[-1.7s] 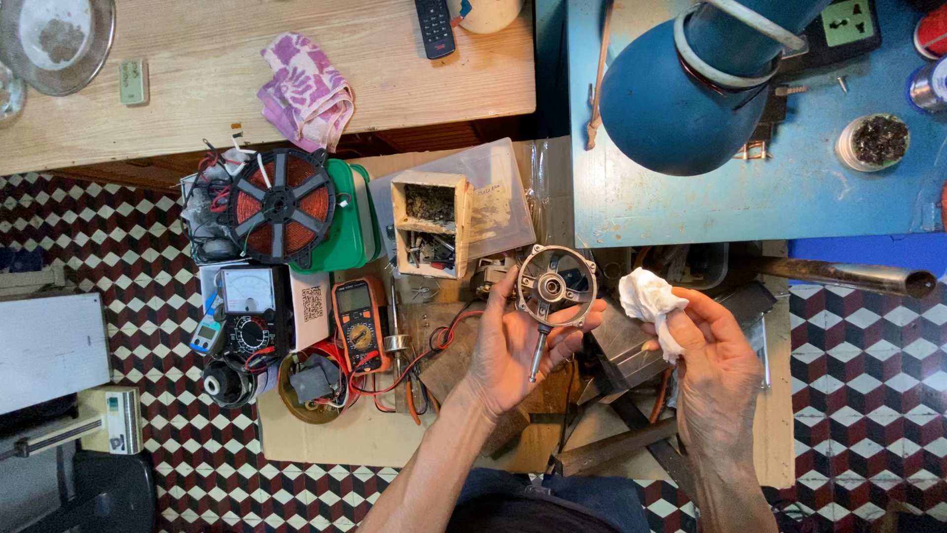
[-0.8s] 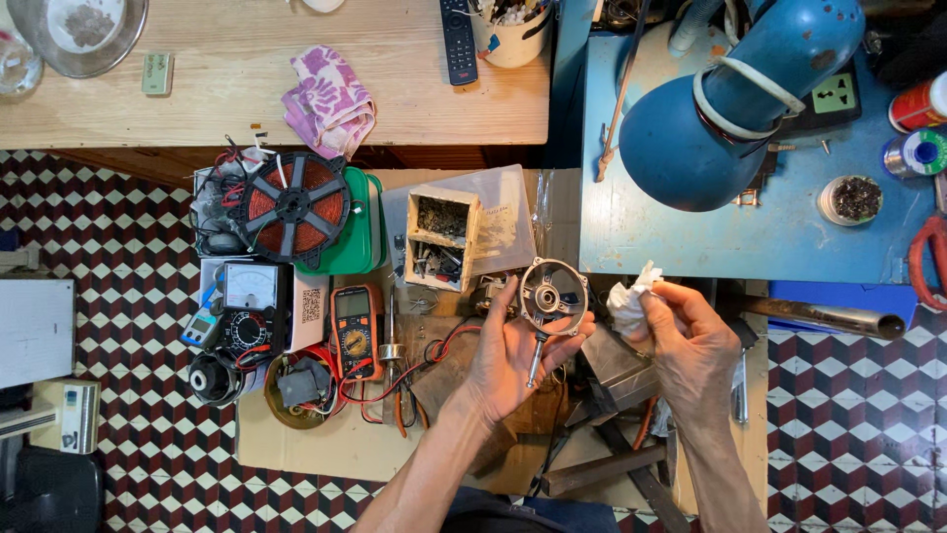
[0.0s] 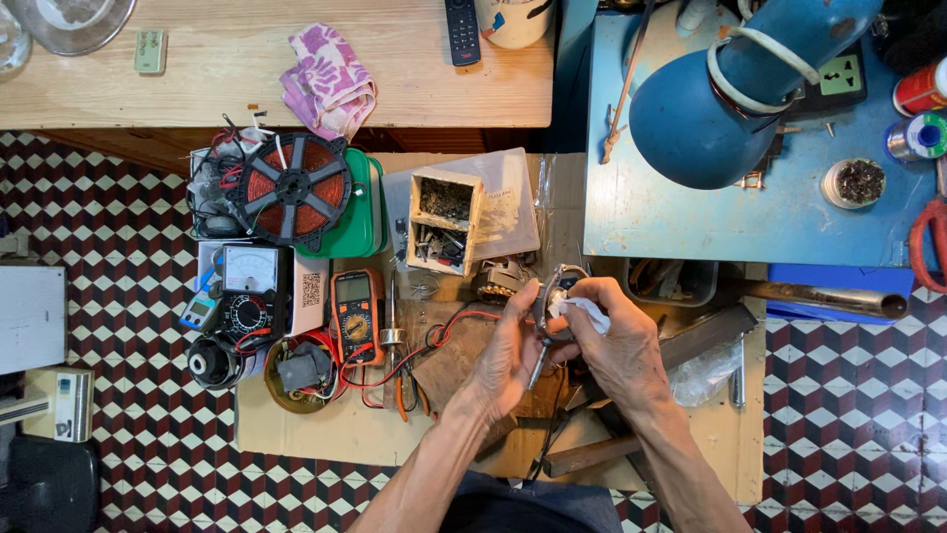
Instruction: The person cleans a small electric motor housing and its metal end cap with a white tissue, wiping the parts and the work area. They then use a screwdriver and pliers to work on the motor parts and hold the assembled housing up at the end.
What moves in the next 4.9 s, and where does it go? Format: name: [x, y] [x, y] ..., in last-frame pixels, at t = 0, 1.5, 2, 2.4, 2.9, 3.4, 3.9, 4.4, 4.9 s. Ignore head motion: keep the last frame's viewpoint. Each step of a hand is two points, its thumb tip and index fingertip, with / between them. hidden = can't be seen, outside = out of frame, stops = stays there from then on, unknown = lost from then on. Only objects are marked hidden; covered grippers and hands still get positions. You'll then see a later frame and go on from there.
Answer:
round metal motor end cap: [559, 301] [547, 305] [543, 306] [508, 315] [513, 309] [513, 314] [530, 332] [500, 279] [559, 220]
large white tissue: [580, 309] [555, 361] [559, 357] [585, 357] [585, 349] [521, 314] [541, 341] [564, 331] [642, 272]
left hand: [529, 285]/[559, 293] [542, 323]/[536, 290] [555, 344]/[519, 279] [533, 350]/[486, 276] [538, 344]/[489, 276] [531, 350]/[504, 284] [523, 364]/[525, 297] [518, 304]/[476, 248] [517, 207]/[587, 219]
right hand: [566, 307]/[569, 294] [553, 329]/[559, 317] [578, 321]/[564, 310] [600, 332]/[584, 319] [594, 320]/[584, 310] [520, 319]/[522, 305] [542, 338]/[561, 320] [571, 308]/[540, 331] [649, 242]/[634, 228]

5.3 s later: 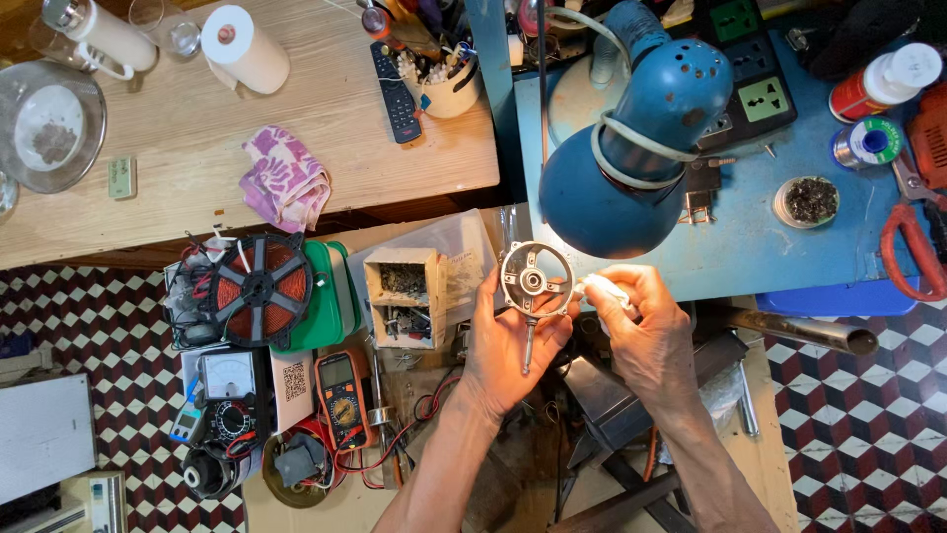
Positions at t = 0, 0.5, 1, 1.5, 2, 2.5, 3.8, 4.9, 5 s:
round metal motor end cap: [536, 280] [545, 292] [542, 364] [454, 443] [437, 489] [439, 470] hidden hidden hidden
large white tissue: [607, 292] [566, 305] [580, 399] [506, 443] [580, 457] [586, 494] [667, 424] [659, 283] [666, 295]
blue desk lamp: [624, 170] [624, 170] [624, 170] [624, 170] [624, 170] [624, 170] [613, 173] [577, 319] [578, 324]
left hand: [491, 270]/[561, 281] [507, 283]/[543, 290] [529, 406]/[520, 359] [408, 434]/[465, 457] [410, 467]/[391, 439] [437, 465]/[413, 419] [673, 90]/[637, 69] [635, 168]/[623, 148] [633, 174]/[625, 154]
right hand: [594, 292]/[603, 286] [551, 302]/[552, 282] [557, 368]/[554, 373] [507, 461]/[499, 413] [583, 461]/[577, 424] [593, 500]/[584, 459] [661, 418]/[634, 395] [678, 285]/[675, 259] [692, 296]/[681, 280]

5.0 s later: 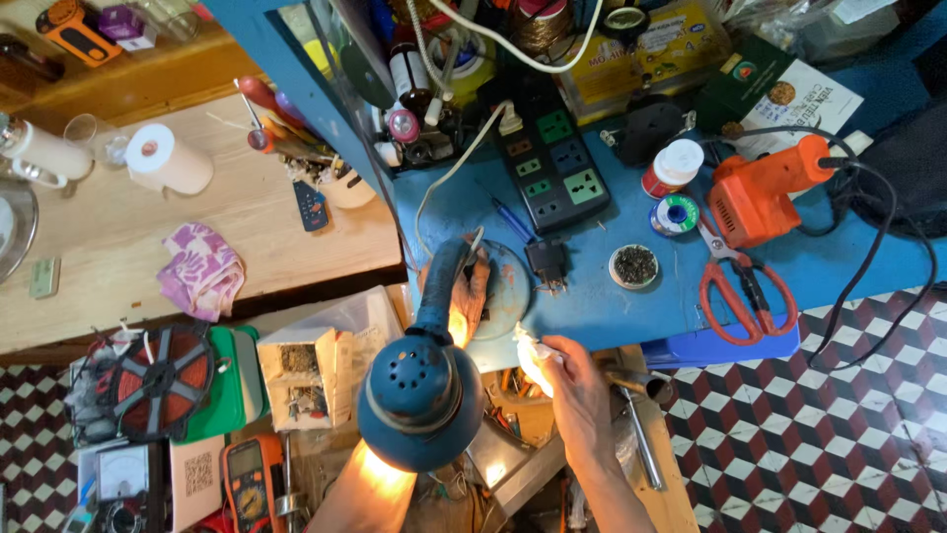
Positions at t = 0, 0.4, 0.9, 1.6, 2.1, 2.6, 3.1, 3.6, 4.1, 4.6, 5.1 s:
large white tissue: [533, 357] [525, 436] [456, 525] [417, 500] [412, 511] outside [406, 531] outside outside outside [391, 521]
left hand: [480, 253]/[475, 236] [454, 432]/[456, 413] [413, 513]/[439, 510] [388, 477]/[412, 469] outside/[426, 506] outside/[401, 520] outside/[361, 500] outside/[369, 511] [237, 532]/[279, 501] [269, 507]/[271, 475] [395, 501]/[426, 482]
right hand: [551, 357]/[547, 342] [533, 433]/[529, 422] [481, 513]/[479, 495] [453, 528]/[443, 514] outside outside outside/[476, 526] outside/[494, 530] outside outside outside

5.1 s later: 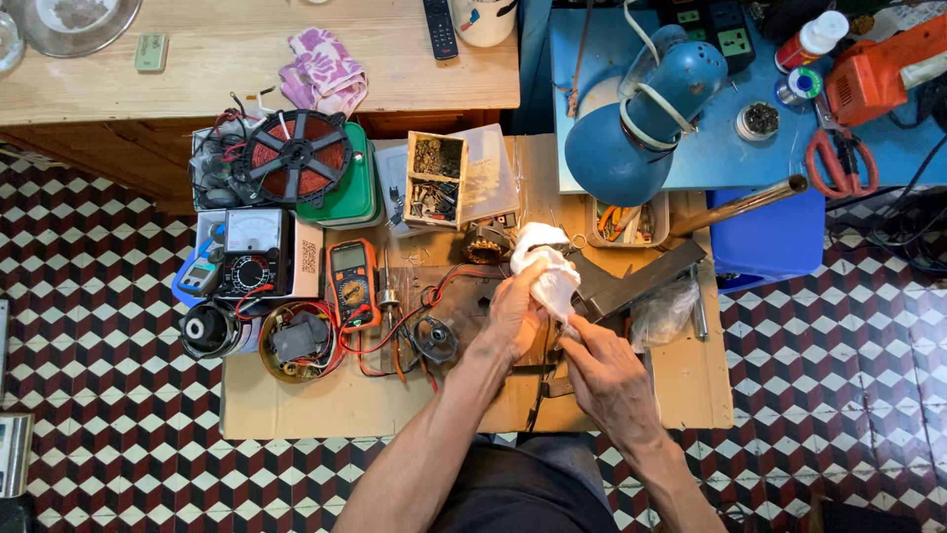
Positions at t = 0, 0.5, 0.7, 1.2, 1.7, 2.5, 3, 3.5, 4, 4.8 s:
large white tissue: [545, 269] [542, 273] [532, 263] [538, 265] [535, 277] [538, 292] [535, 293] [538, 299] [530, 283] [544, 239]
small scrap of white tissue: hidden hidden hidden hidden hidden hidden hidden hidden [627, 291] [667, 359]
left hand: [543, 261]/[559, 261] [534, 257]/[550, 252] [513, 245]/[532, 240] [523, 250]/[542, 250] [541, 279]/[547, 278] [544, 276]/[549, 274] [552, 288]/[547, 296] [546, 269]/[556, 276] [535, 295]/[539, 292] [609, 258]/[597, 262]
right hand: [570, 358]/[567, 337] [574, 298]/[570, 289] [583, 305]/[578, 299] [553, 277]/[546, 273] [563, 286]/[563, 280] [573, 287]/[563, 280] [549, 302]/[549, 322] [561, 302]/[555, 300] [624, 290]/[618, 286] [694, 363]/[669, 354]

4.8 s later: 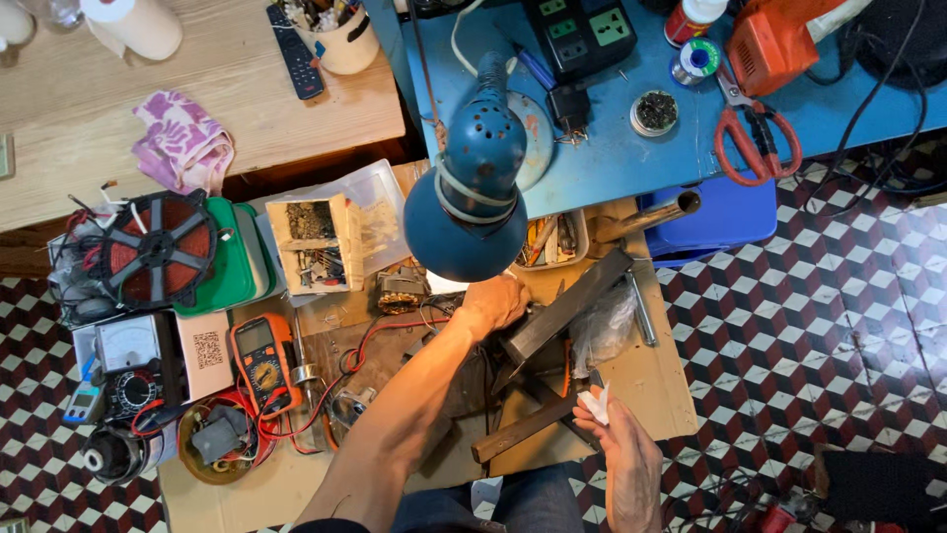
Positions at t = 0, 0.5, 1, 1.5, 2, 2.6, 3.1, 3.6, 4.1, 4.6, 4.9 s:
large white tissue: [456, 280] [507, 277] stops
small scrap of white tissue: [595, 404] [601, 371] [411, 402] [290, 462] [357, 463] [395, 438] [396, 462] [401, 448] [412, 393] stops
metal tweezers: hidden hidden hidden hidden hidden [458, 450] [458, 450] [470, 401] [474, 469] [346, 522] [301, 531]
left hand: [527, 289]/[517, 294] [504, 327]/[508, 306] [393, 400]/[407, 388] [267, 469]/[279, 453] [336, 463]/[353, 448] [377, 435]/[391, 422] [380, 457]/[395, 446] [385, 445]/[398, 431] [398, 398]/[403, 378] [394, 399]/[406, 386] [392, 407]/[412, 395]
right hand: [621, 408]/[598, 396] [619, 385]/[618, 376] [523, 388]/[517, 374] [505, 404]/[505, 394] [476, 411]/[484, 401] [500, 399]/[497, 389] [502, 370]/[502, 375] [493, 365]/[506, 381] [540, 499]/[546, 461] [448, 443]/[456, 419] [428, 452]/[425, 421]

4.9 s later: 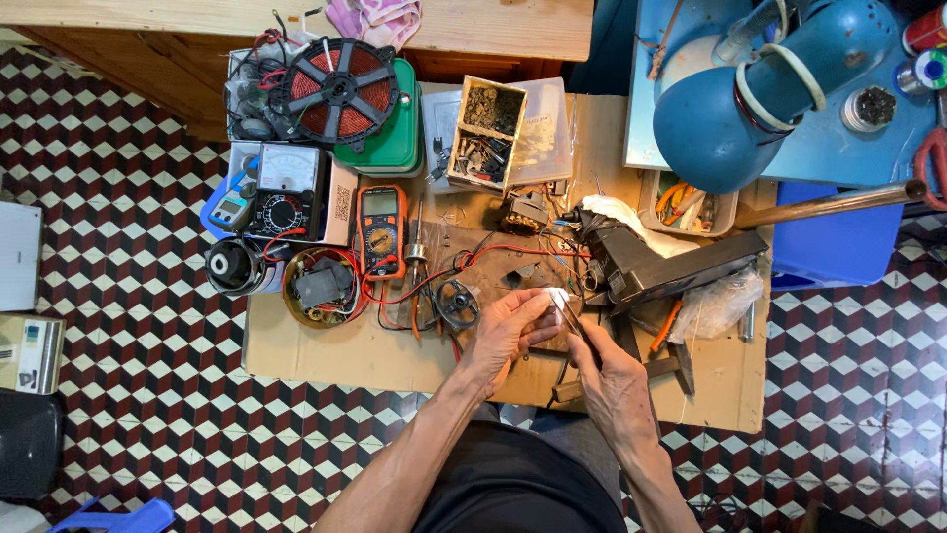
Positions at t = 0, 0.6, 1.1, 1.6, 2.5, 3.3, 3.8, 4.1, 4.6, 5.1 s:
round metal motor end cap: [456, 303] [456, 303] [456, 303] [461, 292] [580, 220] [594, 220] [610, 229] [614, 231] [620, 231] [626, 234]
small scrap of white tissue: [558, 298] [552, 308] [532, 327] [567, 329] [608, 217] [651, 216] [649, 226] [648, 228] [645, 220] [631, 224]
metal tweezers: [579, 327] [563, 338] [531, 351] [583, 355] [708, 181] [794, 147] [781, 179] [778, 185] [779, 170] [750, 175]
left hand: [540, 297]/[552, 296] [542, 306]/[554, 303] [507, 331]/[501, 315] [481, 309]/[458, 256] [548, 185]/[587, 216] [565, 200]/[610, 220] [588, 207]/[634, 212] [591, 207]/[637, 213] [597, 199]/[632, 212] [609, 200]/[626, 215]
right hand: [571, 344]/[569, 318] [572, 347]/[561, 344] [561, 364]/[557, 368] [594, 372]/[590, 372] [639, 248]/[636, 256] [673, 225]/[667, 227] [665, 242]/[659, 247] [667, 245]/[661, 247] [675, 251]/[680, 261] [660, 252]/[662, 262]

